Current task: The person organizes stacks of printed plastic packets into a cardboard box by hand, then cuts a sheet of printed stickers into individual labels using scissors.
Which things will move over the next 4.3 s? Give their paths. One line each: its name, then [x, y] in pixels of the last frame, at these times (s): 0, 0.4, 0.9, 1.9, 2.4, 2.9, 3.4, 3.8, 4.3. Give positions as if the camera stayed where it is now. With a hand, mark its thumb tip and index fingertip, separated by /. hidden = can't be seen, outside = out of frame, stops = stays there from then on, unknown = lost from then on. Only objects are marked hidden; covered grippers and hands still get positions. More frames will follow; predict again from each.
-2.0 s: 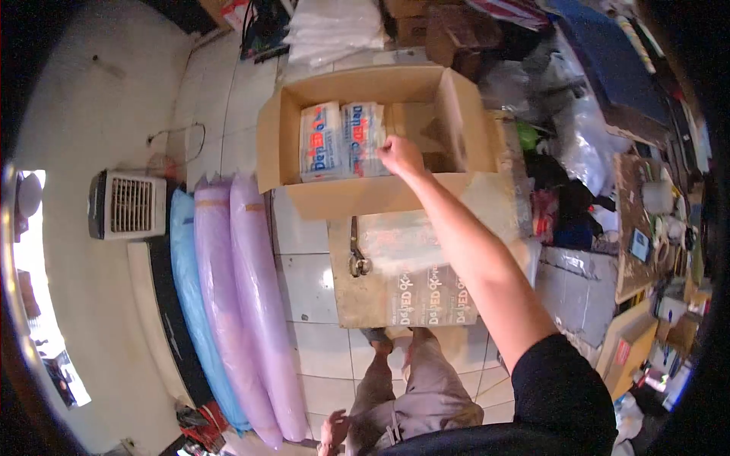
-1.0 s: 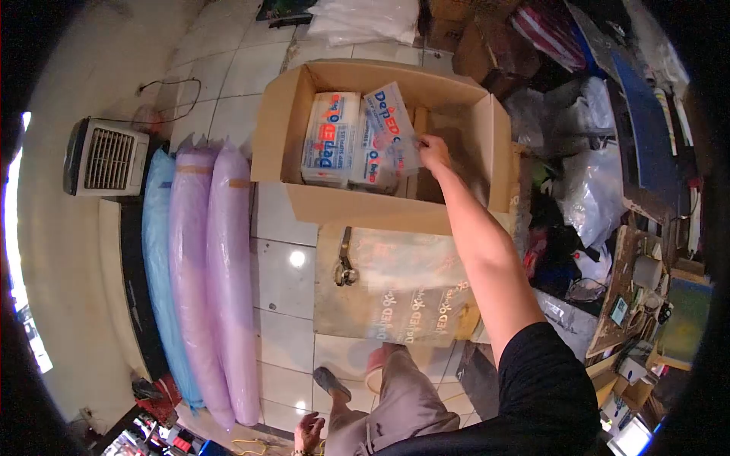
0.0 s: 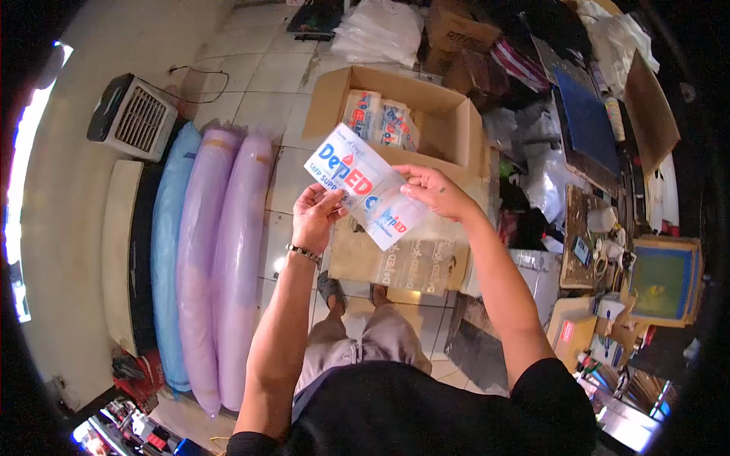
translucent DepED printed label: [365, 186] [452, 331] [412, 326] stops
translucent DepED printed label: [399, 125] [399, 125] [399, 125] [416, 127] [390, 127] stops
left hand: [335, 193]/[331, 191] [287, 331]/[286, 328] [281, 317]/[279, 311] [329, 325]/[324, 325] [331, 323]/[324, 324] [329, 356]/[322, 353] [313, 328]/[307, 331] [326, 337]/[312, 340] [335, 351]/[330, 349]
right hand: [403, 193]/[391, 175] [462, 328]/[463, 323] [448, 236]/[452, 244] [418, 124]/[418, 126] [394, 127]/[404, 125] [427, 150]/[433, 158] [407, 339]/[413, 339] [407, 353]/[413, 360] [400, 361]/[403, 360]

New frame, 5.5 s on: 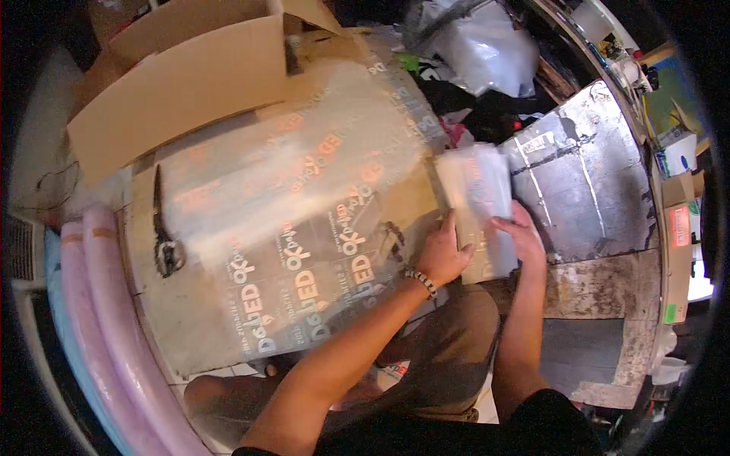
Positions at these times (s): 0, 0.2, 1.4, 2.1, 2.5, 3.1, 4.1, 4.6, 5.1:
stack of DepED printed labels: [478, 210] [484, 214] [231, 288] [196, 305] [204, 313] [189, 297] [195, 312] [197, 308] [181, 309]
left hand: [476, 251]/[448, 210] [449, 241]/[401, 165] [200, 344]/[192, 336] [175, 356]/[158, 343] [184, 359]/[155, 341] [171, 351]/[155, 336] [147, 360]/[147, 353] [178, 379]/[155, 344] [208, 397]/[147, 354]
right hand: [496, 222]/[495, 202] [497, 238]/[498, 212] [283, 299]/[279, 267] [233, 309]/[224, 274] [233, 327]/[213, 277] [212, 310]/[212, 274] [210, 292]/[221, 285] [213, 308]/[224, 278] [196, 292]/[219, 270]

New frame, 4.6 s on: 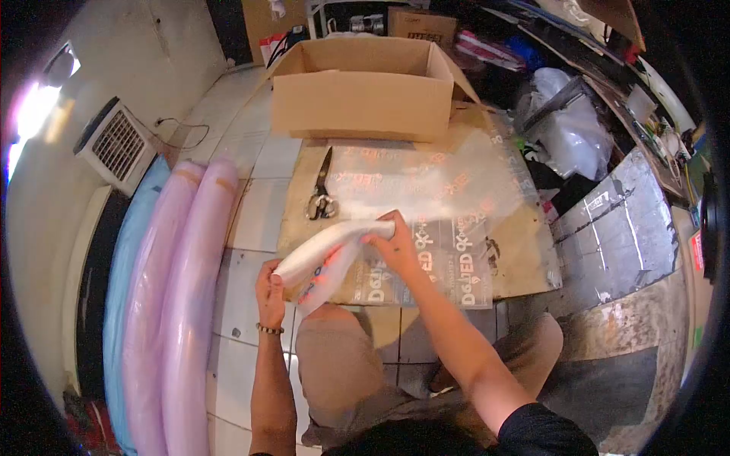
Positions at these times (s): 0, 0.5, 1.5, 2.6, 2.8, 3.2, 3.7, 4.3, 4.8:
stack of DepED printed labels: [328, 251] [321, 242] [345, 249] [328, 177] [314, 175] [261, 136] [344, 24] [358, 85] [358, 93]
left hand: [294, 281]/[276, 258] [317, 303]/[277, 252] [314, 274]/[307, 284] [320, 203]/[310, 182] [310, 193]/[301, 176] [261, 139]/[251, 124] [338, 31]/[337, 28] [353, 88]/[342, 90] [346, 99]/[339, 96]
right hand: [363, 240]/[380, 224] [360, 220]/[380, 218] [387, 213]/[396, 204] [337, 154]/[337, 134] [320, 148]/[316, 132] [368, 90]/[366, 80] [369, 94]/[366, 86] stops

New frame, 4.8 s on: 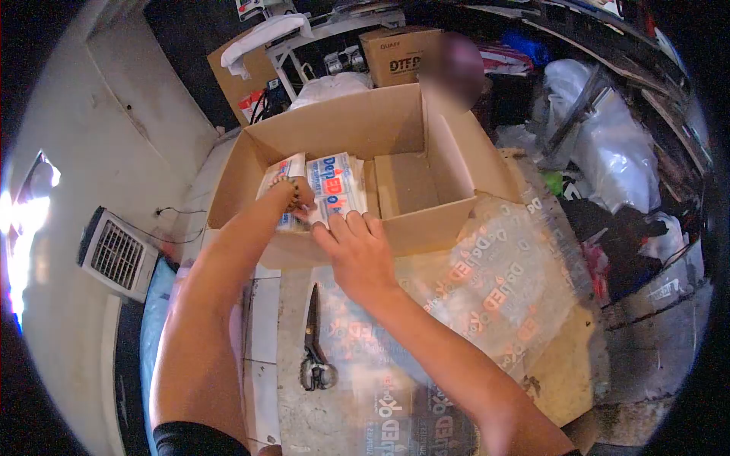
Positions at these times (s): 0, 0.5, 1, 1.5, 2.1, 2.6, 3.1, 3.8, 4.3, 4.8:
large open cardboard box: [351, 174] [353, 173] [371, 171] [346, 178] [339, 179] [337, 179] [335, 180] [349, 179] stops
thin bunch of DepED printed labels: [279, 177] [279, 177] [279, 177] [279, 177] [279, 177] [279, 177] [273, 194] [266, 190] stops
left hand: [320, 206]/[311, 199] [345, 228]/[365, 222] [354, 210]/[366, 204] [300, 231]/[306, 210] [291, 198]/[289, 186] [249, 195]/[248, 193] [253, 189]/[255, 183] [259, 178]/[261, 169] [253, 177]/[260, 172] [252, 183]/[262, 177]
right hand: [331, 244]/[325, 232] [335, 250]/[325, 238] [333, 248]/[325, 234] [332, 254]/[322, 236] [333, 253]/[319, 237] [333, 260]/[320, 246] [332, 265]/[322, 254] [336, 267]/[323, 252] [332, 268]/[324, 257] [334, 274]/[325, 262]

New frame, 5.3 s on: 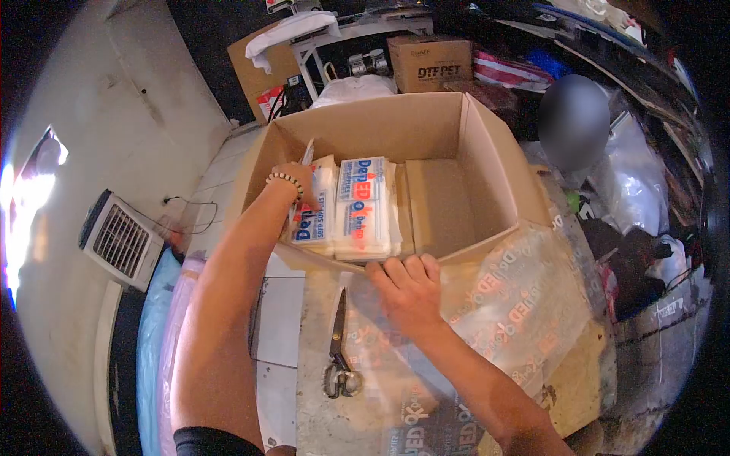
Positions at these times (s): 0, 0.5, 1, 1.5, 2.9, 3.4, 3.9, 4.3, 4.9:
large open cardboard box: [388, 182] [399, 182] [403, 181] [399, 181] [391, 183] [387, 184] [385, 185] [385, 186] [409, 179]
thin bunch of DepED printed labels: [303, 173] [292, 176] [304, 180] [321, 178] [292, 189] [292, 189] [304, 198] [327, 194] [327, 194]
left hand: [309, 196]/[305, 178] [299, 173]/[292, 172] [309, 161]/[302, 162] [356, 196]/[342, 167] [285, 179]/[282, 170] [285, 169]/[284, 170] [300, 176]/[292, 172] [353, 207]/[339, 171] [375, 219]/[389, 206]

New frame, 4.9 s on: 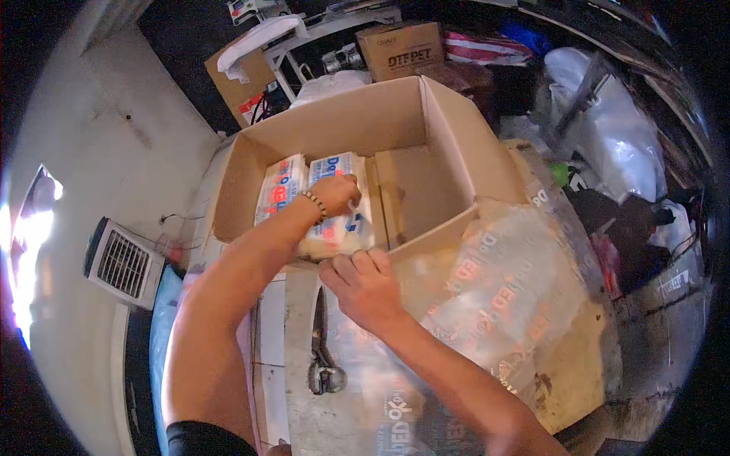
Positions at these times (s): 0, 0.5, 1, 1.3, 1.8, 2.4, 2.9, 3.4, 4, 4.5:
large open cardboard box: [354, 173] [367, 177] [350, 226] [350, 226] [350, 226] [350, 226] [350, 226] [350, 226] hidden hidden
small blue logo sticker: [355, 221] [423, 195] hidden hidden hidden hidden hidden hidden hidden hidden
large black scissors: [322, 350] [322, 350] [322, 350] [320, 345] [315, 343] outside outside outside outside outside
clear sheet of three printed labels: [436, 420] [436, 420] [436, 420] [436, 420] [436, 420] [458, 419] [456, 411] [470, 417] [464, 420] [461, 417]
left hand: [343, 215]/[356, 201] [307, 180]/[304, 169] [298, 339]/[295, 334] [320, 357]/[306, 347] [323, 365]/[312, 357] outside outside outside outside outside
right hand: [337, 280]/[327, 270] [337, 271]/[329, 260] [430, 304]/[434, 287] [499, 412]/[505, 389] outside outside outside outside outside outside

